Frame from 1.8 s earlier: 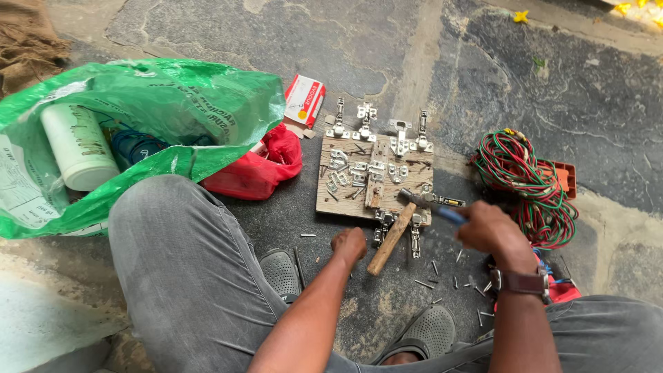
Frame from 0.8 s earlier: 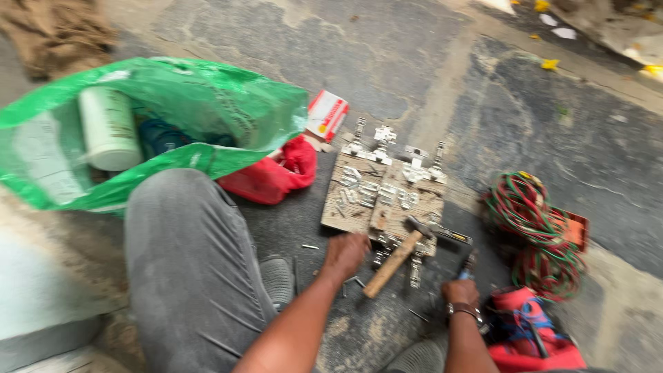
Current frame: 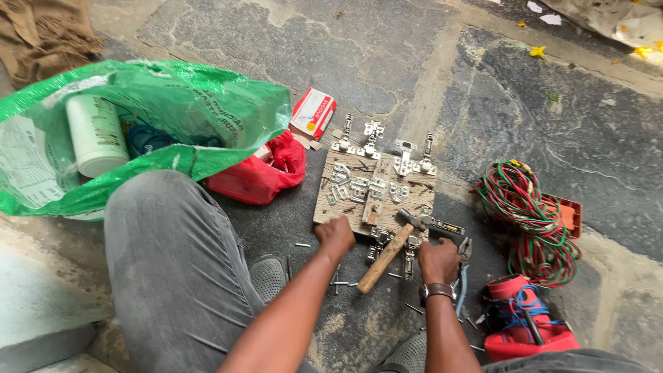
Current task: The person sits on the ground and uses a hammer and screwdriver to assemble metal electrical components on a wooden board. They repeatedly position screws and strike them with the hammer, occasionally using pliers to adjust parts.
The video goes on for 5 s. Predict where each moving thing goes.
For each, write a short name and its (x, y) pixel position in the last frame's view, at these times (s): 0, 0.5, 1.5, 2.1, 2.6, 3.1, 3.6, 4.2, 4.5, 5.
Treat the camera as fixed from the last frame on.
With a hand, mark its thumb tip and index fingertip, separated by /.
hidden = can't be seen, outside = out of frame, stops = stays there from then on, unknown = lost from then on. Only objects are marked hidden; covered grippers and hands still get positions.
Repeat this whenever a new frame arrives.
wooden-handled hammer: (390, 252) (390, 252) (402, 248) outside (599, 328) (629, 348) outside outside outside (594, 356)
blue-handled screwdriver: (289, 269) (289, 269) (289, 269) (289, 269) (289, 269) (289, 269) (314, 316) (401, 238) (378, 180) (349, 171)
left hand: (344, 233)/(343, 230) (363, 154)/(371, 152) (338, 273)/(336, 263) (357, 259)/(356, 254) (370, 249)/(364, 248) (323, 314)/(322, 314) (334, 304)/(333, 303) (402, 231)/(400, 227) (421, 168)/(400, 179) (400, 161)/(385, 176)
right hand: (429, 244)/(443, 239) (395, 237)/(403, 251) (393, 245)/(390, 249) (644, 224)/(645, 219) (589, 296)/(581, 290) (591, 349)/(583, 340) outside outside outside (518, 371)/(518, 370)

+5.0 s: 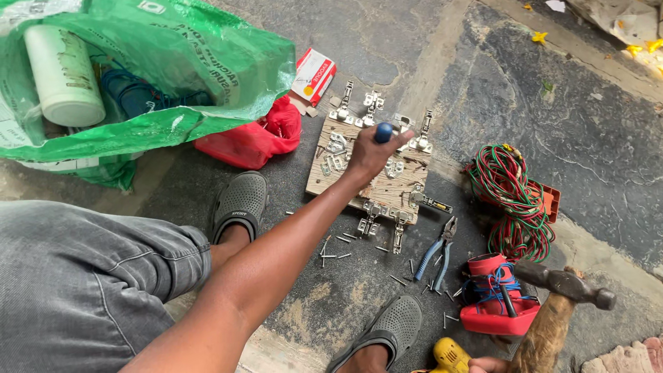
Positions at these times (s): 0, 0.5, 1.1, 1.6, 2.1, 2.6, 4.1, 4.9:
wooden-handled hammer: (549, 326) (523, 306) (568, 278) (541, 271) (547, 274) (552, 300) (465, 280) (472, 286)
blue-handled screwdriver: (381, 137) (399, 170) (393, 189) (392, 182) (397, 185) (400, 187) (409, 196) (389, 177)
left hand: (410, 137)/(390, 150) (436, 175)/(419, 178) (436, 185)/(422, 194) (430, 185)/(421, 191) (434, 185)/(427, 191) (433, 188)/(432, 195) (436, 201)/(440, 206) (410, 179)/(409, 172)
right hand: (483, 338)/(481, 337) (504, 304)/(492, 305) (503, 285)/(482, 292) (490, 277)/(491, 270) (464, 253)/(464, 258) (490, 264)/(494, 262) (445, 273)/(450, 277) (447, 284)/(449, 289)

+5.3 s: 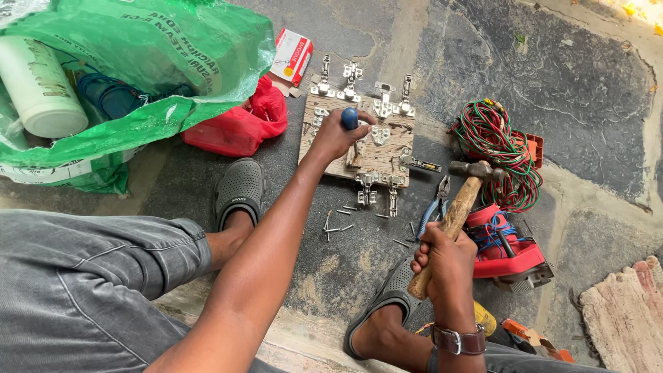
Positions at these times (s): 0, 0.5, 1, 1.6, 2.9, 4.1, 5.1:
wooden-handled hammer: (452, 223) (433, 217) (407, 196) (388, 132) (408, 58) (483, 163) (500, 163)
blue-handled screwdriver: (350, 124) (347, 125) (351, 134) (337, 124) (345, 120) (318, 128) (338, 132)
left hand: (371, 130)/(373, 124) (367, 131)/(368, 124) (366, 140)/(371, 133) (354, 133)/(363, 122) (356, 129)/(358, 119) (330, 126)/(335, 114) (353, 136)/(361, 128)
right hand: (429, 226)/(430, 228) (408, 233)/(411, 225) (395, 219)/(401, 215) (386, 172)/(397, 166) (380, 121)/(392, 111) (459, 201)/(460, 184) (471, 194)/(472, 178)

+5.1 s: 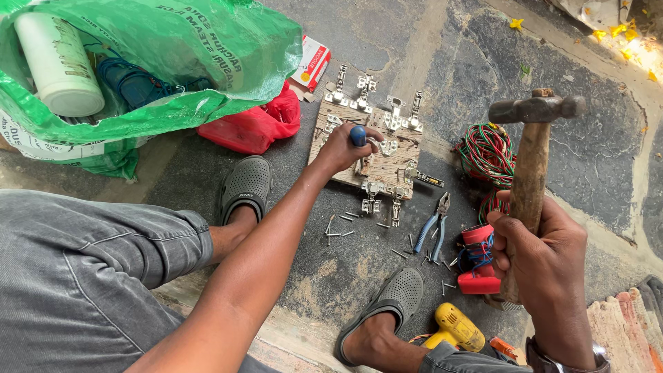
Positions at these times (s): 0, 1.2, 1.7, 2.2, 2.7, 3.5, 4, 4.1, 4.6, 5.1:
wooden-handled hammer: (527, 192) (409, 159) (398, 134) (384, 118) (424, 173) (556, 257) (518, 238) (479, 227) (410, 182) (406, 176)
blue-handled screwdriver: (358, 142) (364, 139) (354, 138) (348, 136) (303, 143) (363, 150) (367, 146) (373, 148) stops
left hand: (372, 148)/(381, 140) (377, 144)/(372, 130) (365, 140)/(366, 127) (358, 145)/(366, 137) (321, 137)/(318, 129) (375, 155)/(384, 148) (379, 155)/(390, 148) stops
right hand: (496, 218)/(498, 203) (400, 172)/(409, 164) (394, 149)/(409, 148) (387, 155)/(398, 155) (422, 210)/(442, 212) (531, 277)/(533, 288) (495, 270)/(501, 281) (466, 261)/(479, 262) (415, 198)/(423, 193) (402, 195)/(419, 195)

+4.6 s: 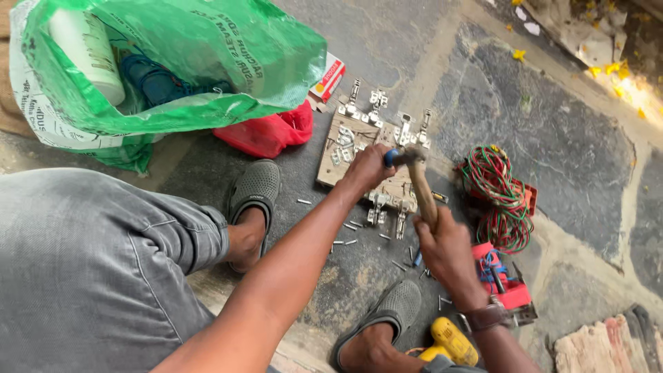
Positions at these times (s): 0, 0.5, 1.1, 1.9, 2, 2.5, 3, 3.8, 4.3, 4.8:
wooden-handled hammer: (423, 193) (420, 187) (419, 172) (581, 265) (593, 264) (604, 282) (599, 291) (593, 296) (624, 286) outside
blue-handled screwdriver: (387, 161) (385, 161) (375, 160) (355, 152) (360, 149) (363, 172) (379, 178) (399, 220) (392, 213) (380, 172)
left hand: (397, 171)/(395, 162) (395, 169)/(400, 163) (382, 166)/(392, 158) (363, 154)/(367, 142) (373, 149)/(378, 141) (372, 178)/(381, 173) (393, 182)/(398, 182) (417, 229)/(415, 233) (389, 226)/(383, 218) (386, 184)/(371, 164)
right hand: (427, 208)/(435, 204) (415, 205)/(431, 206) (419, 189)/(425, 164) (563, 276)/(562, 262) (576, 282)/(573, 271) (590, 294)/(579, 277) (583, 297)/(571, 278) (579, 300)/(567, 296) (612, 293)/(584, 258) outside/(647, 241)

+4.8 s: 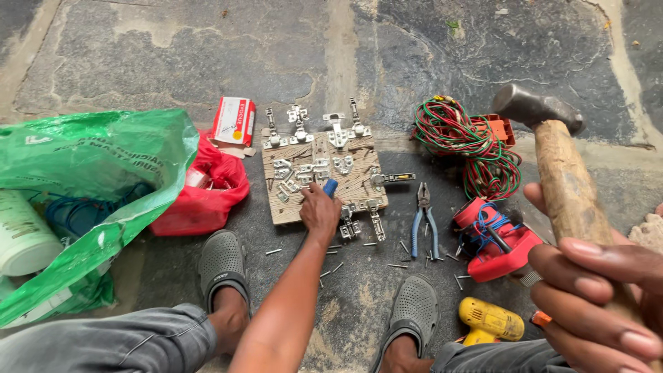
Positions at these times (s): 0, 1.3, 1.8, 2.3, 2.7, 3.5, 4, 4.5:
wooden-handled hammer: (575, 207) (514, 215) (442, 231) (456, 211) (434, 210) (437, 204) (428, 205) (424, 201)
blue-handled screwdriver: (328, 191) (359, 187) (363, 171) (402, 175) (440, 178) (361, 192) (354, 192) (340, 180)
left hand: (340, 198)/(315, 189) (381, 187)/(369, 188) (385, 163)/(367, 157) (469, 209)/(444, 161) (441, 200)/(435, 168) (373, 191)/(378, 186) (353, 190)/(362, 178) (354, 178)/(353, 171)
right hand: (580, 242)/(521, 194) (513, 227)/(495, 220) (427, 267)/(427, 244) (428, 243)/(441, 236) (414, 252)/(429, 243) (413, 244)/(432, 245) (405, 241)/(429, 248) (404, 245)/(426, 252)

